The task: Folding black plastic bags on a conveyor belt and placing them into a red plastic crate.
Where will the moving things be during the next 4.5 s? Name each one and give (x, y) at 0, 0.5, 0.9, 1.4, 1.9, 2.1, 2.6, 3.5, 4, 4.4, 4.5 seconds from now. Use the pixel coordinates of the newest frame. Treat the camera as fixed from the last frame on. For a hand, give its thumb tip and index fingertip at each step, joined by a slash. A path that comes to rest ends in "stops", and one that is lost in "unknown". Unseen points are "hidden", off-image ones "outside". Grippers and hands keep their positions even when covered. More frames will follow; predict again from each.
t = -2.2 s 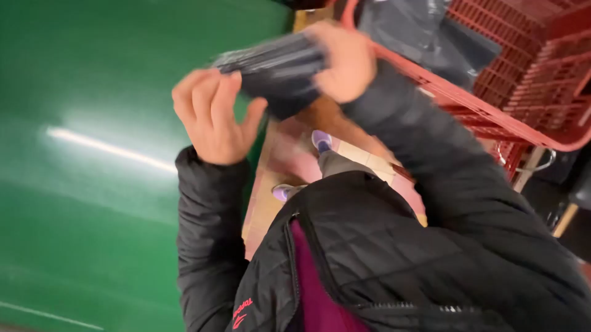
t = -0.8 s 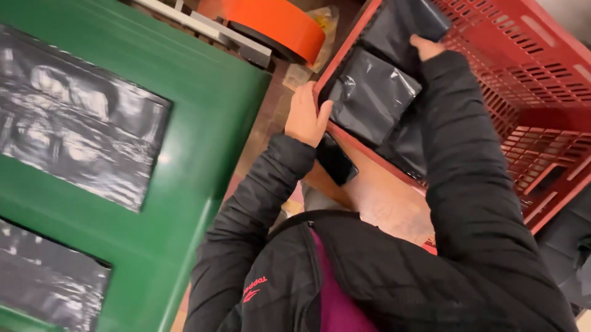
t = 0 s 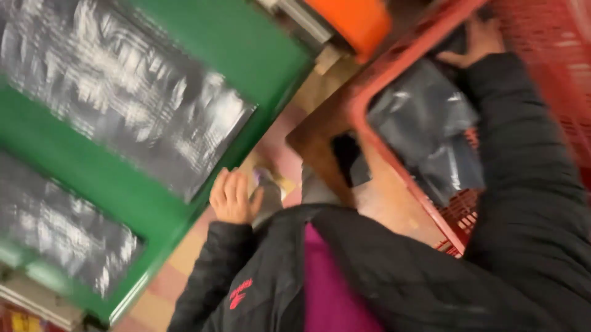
black plastic bag: (125, 92) (125, 92) (168, 110) (150, 113) (98, 170) (151, 143) (153, 141) (136, 144) (159, 151) (192, 139) (190, 137)
left hand: (258, 182)/(244, 169) (241, 177)/(225, 156) (252, 178)/(240, 157) (249, 175)/(238, 169) (132, 168)/(130, 161) (122, 115)/(118, 110) (120, 109)/(114, 109) (138, 156)/(121, 141) (199, 184)/(197, 179) (186, 139)/(183, 141) (181, 136)/(176, 137)
right hand: (444, 59)/(467, 12) (421, 130)/(425, 105) (311, 100)/(341, 73) (306, 80)/(315, 57) (251, 68)/(244, 90) (211, 24)/(206, 58) (187, 73)/(179, 43) (219, 125)/(207, 124) (200, 187)/(181, 173) (231, 138)/(225, 129) (229, 135)/(224, 129)

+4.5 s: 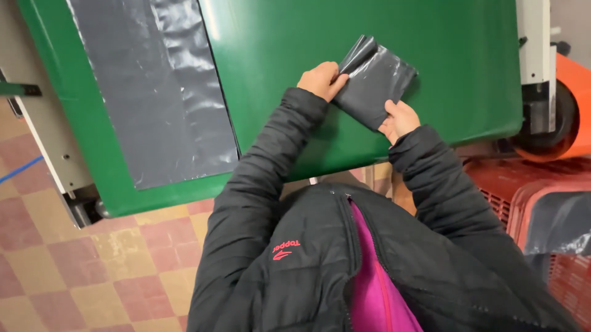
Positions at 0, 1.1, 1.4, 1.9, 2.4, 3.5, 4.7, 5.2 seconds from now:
black plastic bag: (374, 83) (371, 125) (371, 125) (371, 125) (371, 125) (371, 125) (349, 64) (365, 88)
black plastic bag: (155, 83) (213, 66) (222, 78) (235, 86) (226, 74) (237, 83) (350, 61) (356, 89)
left hand: (347, 79)/(337, 78) (233, 136)/(232, 128) (173, 133)/(175, 125) (182, 34)/(177, 31) (211, 66)/(200, 51) (219, 122)/(220, 120) (341, 41)/(326, 31) (348, 78)/(342, 65)
right hand: (389, 101)/(380, 93) (265, 135)/(262, 126) (306, 136)/(309, 128) (276, 41)/(283, 32) (269, 43)/(275, 27) (227, 125)/(214, 109) (372, 55)/(397, 50) (366, 84)/(379, 56)

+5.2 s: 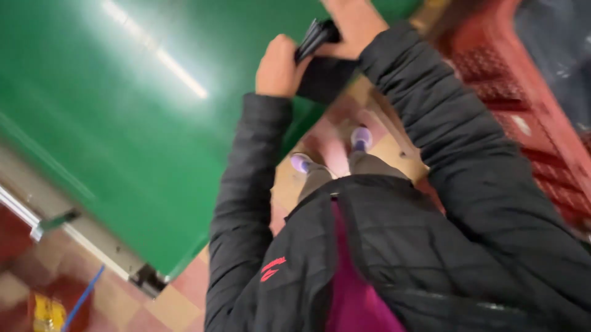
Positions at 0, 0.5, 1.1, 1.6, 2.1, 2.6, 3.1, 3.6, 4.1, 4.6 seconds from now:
black plastic bag: (325, 66) (590, 64) (510, 61) (522, 45) hidden hidden hidden hidden hidden hidden
black plastic bag: (321, 63) (580, 62) (504, 60) (520, 41) hidden hidden hidden hidden hidden hidden
black plastic bag: hidden hidden (184, 10) (184, 10) (184, 10) (193, 63) (140, 126) (182, 76) (176, 85) (183, 76)
left hand: (306, 57)/(291, 50) (324, 118)/(308, 112) (305, 113)/(302, 120) (287, 113)/(268, 98) (267, 121)/(250, 100) (288, 134)/(262, 109) (229, 179)/(229, 170) (140, 54)/(136, 54) (167, 77)/(146, 69) (170, 83)/(198, 58)
right hand: (325, 55)/(318, 16) outside (518, 69)/(513, 74) (534, 72)/(537, 83) (297, 40)/(309, 6) (324, 26)/(340, 1) (341, 58)/(332, 45) outside outside unknown

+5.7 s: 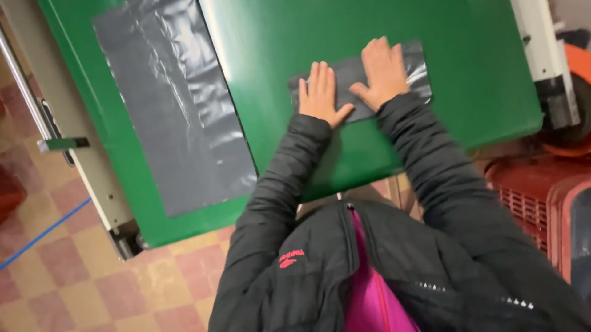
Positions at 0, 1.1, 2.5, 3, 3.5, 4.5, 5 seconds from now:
black plastic bag: (358, 85) (341, 60) (350, 119) stops
black plastic bag: (174, 103) (174, 103) (204, 74) (251, 108) (262, 111) (245, 100) (264, 110)
left hand: (351, 110)/(329, 72) (337, 89)/(330, 96) (244, 164)/(234, 144) (209, 85)/(207, 83) (215, 68)/(204, 62) (225, 142)/(220, 129) (233, 104)/(243, 118)
right hand: (352, 90)/(367, 49) (347, 112)/(340, 100) (266, 145)/(262, 135) (314, 89)/(314, 80) (291, 71)/(299, 48) (282, 119)/(276, 114) (281, 130)/(276, 121)

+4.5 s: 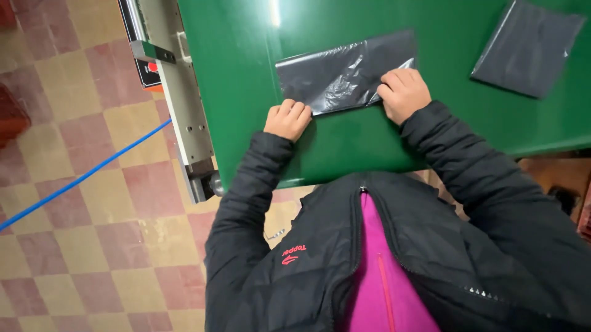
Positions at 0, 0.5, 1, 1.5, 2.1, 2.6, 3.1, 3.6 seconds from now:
black plastic bag: (528, 48) (528, 48) (528, 48) (503, 152) (579, 135) (461, 88) (402, 108) (404, 109)
black plastic bag: (346, 74) (349, 87) (372, 97) (415, 109) (375, 103) (356, 127) (367, 127) (368, 122)
left hand: (306, 119)/(305, 106) (317, 78)/(323, 95) (360, 85)/(355, 69) (387, 115)/(393, 104) (360, 100)/(352, 93) (338, 84)/(332, 80) (366, 101)/(358, 77) (365, 99)/(343, 72)
right hand: (382, 98)/(378, 93) (361, 110)/(356, 100) (487, 123)/(496, 129) (484, 149)/(482, 144) (531, 131)/(545, 118) (448, 84)/(456, 63) (381, 110)/(389, 89) (386, 110)/(393, 96)

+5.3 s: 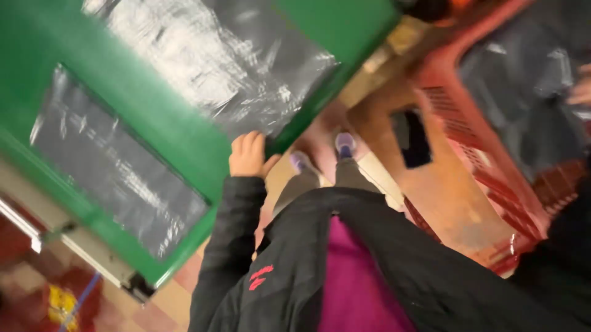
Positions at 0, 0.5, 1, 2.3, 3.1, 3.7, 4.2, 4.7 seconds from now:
black plastic bag: (217, 55) (210, 81) (201, 93) (150, 70) (144, 67) (163, 64) (113, 128) (113, 128)
black plastic bag: (115, 161) (115, 161) (115, 161) (115, 161) (115, 161) (115, 161) (115, 161) (79, 188)
left hand: (274, 159)/(260, 136) (267, 161)/(252, 146) (247, 171)/(242, 163) (136, 94)/(162, 72) (199, 123)/(200, 120) (168, 60)/(156, 60) (165, 192)/(134, 173) (145, 202)/(131, 195)
right hand: (519, 96)/(520, 85) (297, 69)/(313, 38) (309, 49)/(308, 27) (170, 15)/(162, 4) (211, 119)/(194, 111) (242, 59)/(245, 59) (181, 185)/(149, 163) (168, 168)/(158, 166)

